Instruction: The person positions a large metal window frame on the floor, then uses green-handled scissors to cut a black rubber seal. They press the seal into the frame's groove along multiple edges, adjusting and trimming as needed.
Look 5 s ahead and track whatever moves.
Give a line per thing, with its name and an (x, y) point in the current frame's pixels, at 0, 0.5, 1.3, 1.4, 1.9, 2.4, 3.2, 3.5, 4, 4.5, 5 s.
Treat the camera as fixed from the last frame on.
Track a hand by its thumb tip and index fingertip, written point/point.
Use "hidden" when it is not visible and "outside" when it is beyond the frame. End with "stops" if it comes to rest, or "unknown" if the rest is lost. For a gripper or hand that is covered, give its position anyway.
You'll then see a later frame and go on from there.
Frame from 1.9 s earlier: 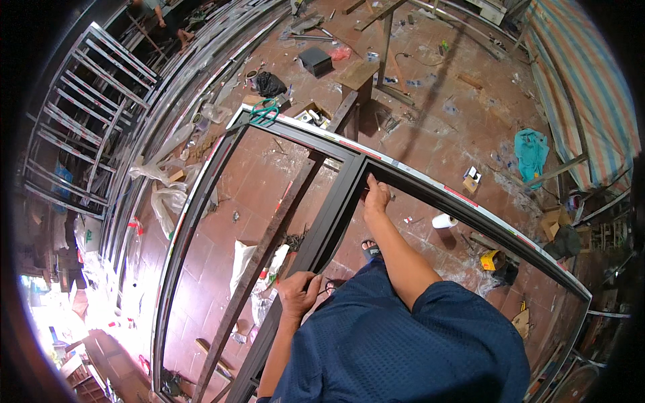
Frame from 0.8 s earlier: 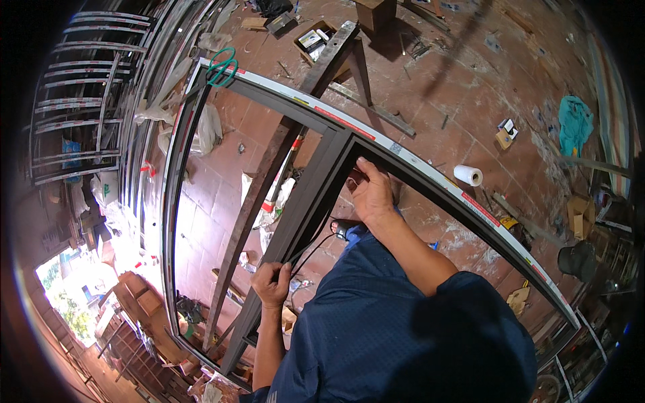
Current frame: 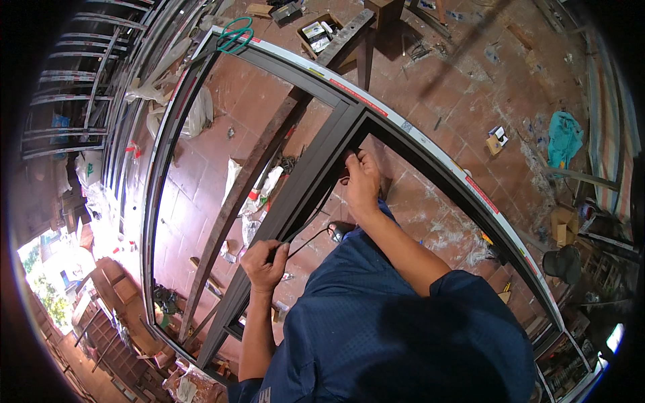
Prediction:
black rubber seal strip: (314, 214) (313, 216) (318, 203) (320, 202) (316, 201) (319, 197) (317, 206) (314, 203) (313, 203) (311, 204) (311, 217)
left hand: (283, 244)/(279, 247) (289, 242)/(283, 244) (294, 237)/(288, 238) (294, 236)/(288, 238) (292, 237)/(286, 239) (298, 235)/(290, 236) (305, 234)/(301, 233) (307, 223)/(303, 224) (308, 220)/(305, 221) (310, 220)/(305, 220) (311, 232)/(305, 230)
right hand: (348, 155)/(346, 157) (357, 144)/(362, 150) (370, 124)/(360, 135) (373, 120)/(364, 129) (358, 136)/(358, 149) (357, 141)/(357, 149) (344, 168)/(346, 178) (339, 168)/(339, 176) (331, 177)/(330, 182) (325, 187)/(323, 192) (321, 192)/(319, 197)

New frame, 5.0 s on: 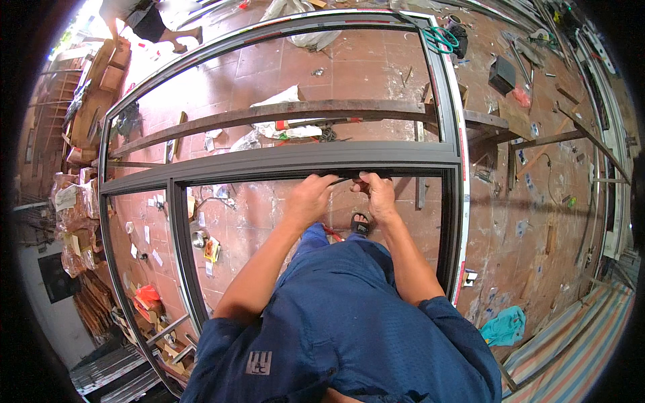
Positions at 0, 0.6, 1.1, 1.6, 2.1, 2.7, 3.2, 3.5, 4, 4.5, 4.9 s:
black rubber seal strip: (341, 180) (310, 177) (308, 177) (307, 179) (304, 178) (300, 178) (274, 196) (254, 189) (261, 181) stops
left hand: (331, 189)/(329, 183) (287, 184)/(285, 179) (288, 186)/(287, 180) (286, 186)/(286, 181) (286, 184)/(287, 181) (287, 184)/(290, 180) (266, 206)/(264, 201) (239, 199)/(238, 196) (241, 187)/(240, 184) stops
right hand: (363, 174)/(357, 176) (356, 174)/(348, 178) (350, 174)/(343, 178) (340, 177)/(333, 177) (330, 178)/(324, 179) (316, 179)/(311, 176) (310, 178)/(307, 176) (307, 176)/(305, 174) (303, 181)/(300, 179) (295, 182)/(293, 178) (289, 184)/(287, 180)

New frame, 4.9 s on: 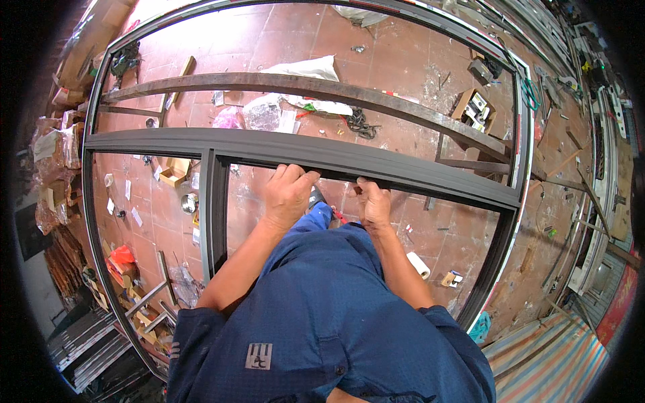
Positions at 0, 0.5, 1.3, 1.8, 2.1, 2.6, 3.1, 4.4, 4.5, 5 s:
black rubber seal strip: (333, 176) (331, 178) (296, 196) (281, 173) (288, 168) (287, 170) (286, 168) (278, 171) (281, 171) (290, 174)
left hand: (312, 180)/(315, 176) (311, 182)/(318, 174) (273, 210)/(270, 204) (264, 179)/(264, 172) (265, 176)/(268, 169) (264, 174)/(268, 168) (266, 177)/(271, 168) (266, 171)/(262, 170) (265, 172)/(259, 170) (258, 171)/(253, 170)
right hand: (360, 181)/(357, 175) (350, 182)/(346, 180) (342, 179)/(340, 174) (330, 176)/(324, 176) (323, 174)/(320, 169) (312, 172)/(309, 165) (301, 169)/(296, 163) (292, 171)/(291, 173) (301, 173)/(300, 174) (376, 189)/(377, 189)

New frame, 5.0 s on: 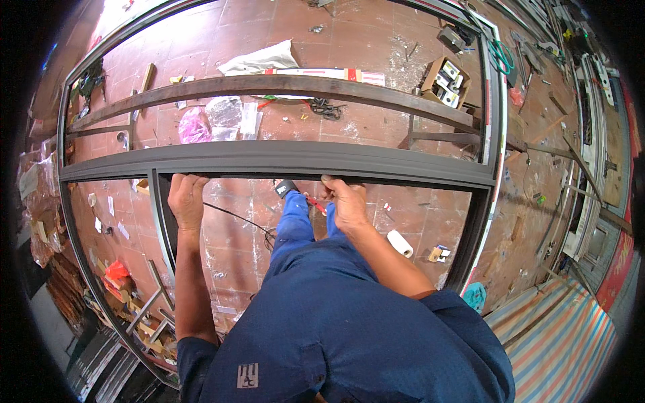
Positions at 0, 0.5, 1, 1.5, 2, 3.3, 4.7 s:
black rubber seal strip: (232, 177) (235, 174) (233, 169) (225, 164) (222, 161) (227, 179) (230, 186)
left hand: (204, 178)/(199, 179) (195, 177)/(192, 178) (189, 174)/(186, 175) (187, 173)/(183, 173) (187, 171)/(183, 171) (244, 175)/(241, 170) (368, 200)/(374, 181)
right hand: (324, 180)/(325, 180) (413, 182)/(412, 184) (441, 181)/(438, 184) (447, 180)/(440, 182) (453, 178)/(439, 175) (428, 186)/(418, 190) (406, 212)/(428, 187)

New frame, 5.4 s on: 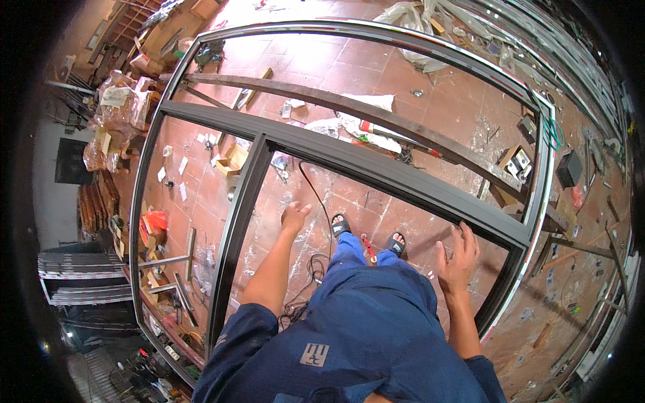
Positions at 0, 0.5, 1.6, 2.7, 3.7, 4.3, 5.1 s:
black rubber seal strip: (310, 185) (323, 200) (271, 155) (278, 151) (281, 149) (280, 149) (286, 151)
left hand: (311, 207)/(300, 202) (329, 216)/(328, 216) (259, 161)/(262, 159) (272, 156)/(271, 153) (275, 156)/(275, 154) (274, 157)/(273, 158) (270, 154)/(271, 156)
right hand: (440, 245)/(453, 228) (332, 182)/(328, 188) (477, 242)/(475, 244) (323, 171)/(319, 171) (302, 165)/(299, 163) (290, 161)/(285, 164) (321, 171)/(318, 175)

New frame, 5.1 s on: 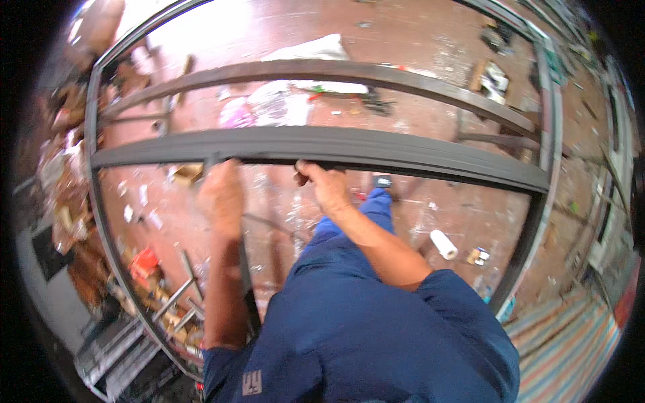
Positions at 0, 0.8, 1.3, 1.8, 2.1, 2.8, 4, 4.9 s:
black rubber seal strip: (252, 162) (263, 218) (273, 221) (265, 219) (263, 216) (254, 223) (332, 224) (366, 205)
green-handled scissors: (553, 62) (546, 56) (550, 61) (544, 168) (410, 225) (280, 203) (374, 141) (386, 142)
left hand: (231, 168)/(233, 169) (229, 174)/(223, 164) (235, 187)/(231, 186) (225, 169)/(224, 175) (226, 166)/(223, 172) (234, 178)/(236, 177) (272, 178)/(279, 177) (271, 154)/(274, 160)
right hand: (303, 165)/(300, 170) (545, 65)/(554, 64) (545, 61)/(554, 54) (561, 186)/(517, 143) (433, 252)/(402, 226) (276, 197)/(276, 216) (352, 162)/(350, 145) (372, 165)/(366, 152)

